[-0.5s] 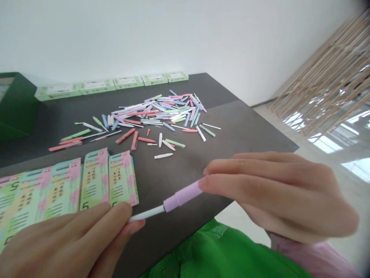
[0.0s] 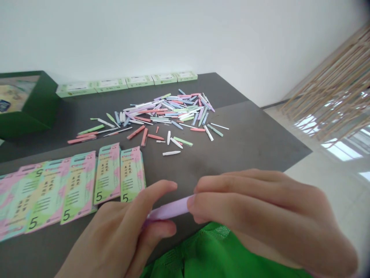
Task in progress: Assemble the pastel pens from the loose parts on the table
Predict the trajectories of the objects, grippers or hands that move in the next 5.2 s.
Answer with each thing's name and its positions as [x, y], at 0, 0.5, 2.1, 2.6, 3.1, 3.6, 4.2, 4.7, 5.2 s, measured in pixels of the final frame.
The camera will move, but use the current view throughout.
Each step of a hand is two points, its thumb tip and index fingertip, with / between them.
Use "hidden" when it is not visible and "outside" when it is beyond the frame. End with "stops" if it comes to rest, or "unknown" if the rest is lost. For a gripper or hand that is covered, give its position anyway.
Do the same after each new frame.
lilac pen tip section: [175, 208] [166, 201] hidden [165, 173] [128, 163] [118, 162] [115, 186] [126, 163] [86, 173]
lilac pen barrel with white refill: [146, 222] hidden [163, 238] [151, 222] [140, 205] [129, 204] [134, 224] [123, 224] [112, 224]
left hand: [167, 223]/[174, 191] [166, 213]/[174, 202] [134, 167]/[172, 196] [165, 171]/[169, 177] [122, 174]/[157, 193] unknown
right hand: [216, 208]/[195, 214] [198, 185]/[187, 199] unknown

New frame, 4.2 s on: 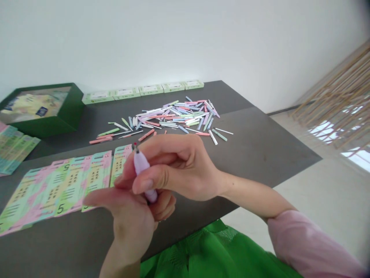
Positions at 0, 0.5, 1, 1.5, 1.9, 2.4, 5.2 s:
lilac pen tip section: [142, 168] [145, 156] [120, 160] hidden [116, 187] [162, 234] [162, 234]
lilac pen barrel with white refill: [152, 198] [144, 198] [136, 198] [128, 200] [137, 202] [166, 258] [138, 243]
left hand: [91, 171]/[159, 182] [150, 174]/[150, 169] [117, 179]/[149, 204] [69, 178]/[123, 212] [64, 185]/[130, 213] [165, 227]/[177, 239] [147, 245]/[155, 204]
right hand: [135, 183]/[141, 175] [137, 164]/[145, 174] unknown

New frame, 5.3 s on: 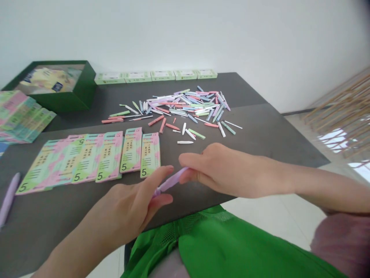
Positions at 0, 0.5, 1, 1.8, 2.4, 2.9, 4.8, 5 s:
lilac pen tip section: [173, 180] [182, 190] [177, 195] [175, 187] hidden hidden [115, 85] [117, 71]
lilac pen barrel with white refill: [156, 193] [169, 196] [164, 200] [152, 208] [66, 205] hidden [121, 151] [123, 146]
left hand: [167, 199]/[176, 173] [172, 205]/[174, 196] [159, 205]/[168, 201] [129, 185]/[167, 200] [47, 161]/[94, 202] unknown
right hand: [183, 178]/[191, 184] [182, 192]/[209, 197] [181, 190]/[183, 191] [197, 163]/[198, 182] unknown

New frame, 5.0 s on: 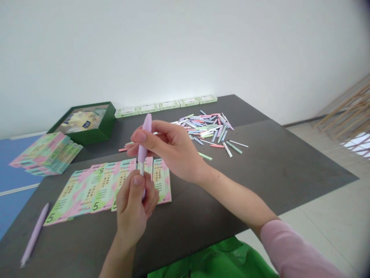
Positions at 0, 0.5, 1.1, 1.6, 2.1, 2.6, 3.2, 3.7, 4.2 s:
lilac pen tip section: [145, 138] [159, 125] [188, 176] [189, 179] [193, 180] [193, 180] [193, 180] [193, 180] [190, 181]
lilac pen barrel with white refill: [142, 181] [145, 173] [143, 188] [148, 190] [166, 192] [168, 193] [162, 196] [163, 199] [166, 201]
small metal pen spring: hidden [149, 150] [147, 170] [157, 175] [183, 182] hidden hidden [206, 174] [206, 174]
left hand: [139, 172]/[149, 191] [143, 175]/[145, 197] [142, 193]/[149, 199] [146, 196]/[148, 193] [163, 200]/[162, 193] [164, 202]/[165, 195] [160, 203]/[160, 199] [161, 207]/[161, 204] [163, 211]/[162, 203]
right hand: [121, 139]/[134, 143] [150, 110]/[154, 123] [189, 181]/[190, 177] [189, 183]/[188, 176] [182, 184]/[183, 172] [181, 184]/[178, 184] [202, 177]/[205, 174] [218, 169]/[209, 166] [194, 181]/[194, 182]

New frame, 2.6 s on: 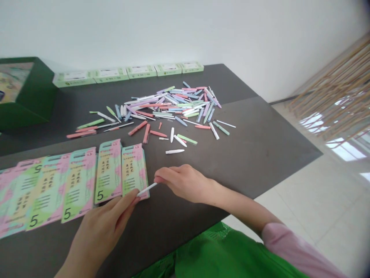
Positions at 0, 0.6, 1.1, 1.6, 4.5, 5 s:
lilac pen tip section: [175, 170] [175, 170] [175, 170] [171, 172] hidden [156, 224]
lilac pen barrel with white refill: [141, 193] [135, 195] [136, 200] [138, 203] hidden hidden
left hand: [135, 207]/[138, 194] [131, 206]/[133, 198] [133, 212]/[134, 205] [133, 220]/[134, 206] [103, 258]/[131, 180] [127, 224]/[145, 209]
right hand: [158, 180]/[155, 179] [185, 165]/[189, 160] [203, 155]/[193, 151] [177, 170]/[177, 171] unknown

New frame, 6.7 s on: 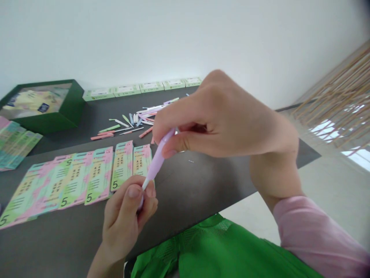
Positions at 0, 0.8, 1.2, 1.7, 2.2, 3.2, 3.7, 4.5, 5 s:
lilac pen tip section: [159, 156] [150, 188] [164, 184] [163, 204] [160, 196] [151, 207] [142, 204] [154, 185] [140, 208]
lilac pen barrel with white refill: [141, 199] [149, 209] [151, 193] [142, 214] [144, 207] [134, 211] [131, 207] [126, 202] [111, 223]
left hand: [136, 185]/[155, 199] [134, 199]/[164, 219] [165, 192]/[162, 168] [159, 208]/[164, 184] [163, 223]/[164, 174] [145, 224]/[154, 175] [132, 205]/[140, 216] [117, 210]/[128, 207] [140, 243]/[124, 174]
right hand: [150, 137]/[162, 146] [148, 178]/[161, 187] [169, 180]/[186, 187] [174, 200]/[171, 194] [177, 187]/[168, 190] [156, 201]/[163, 196] [155, 189]/[153, 192] [157, 186]/[170, 186] [142, 213]/[155, 203]

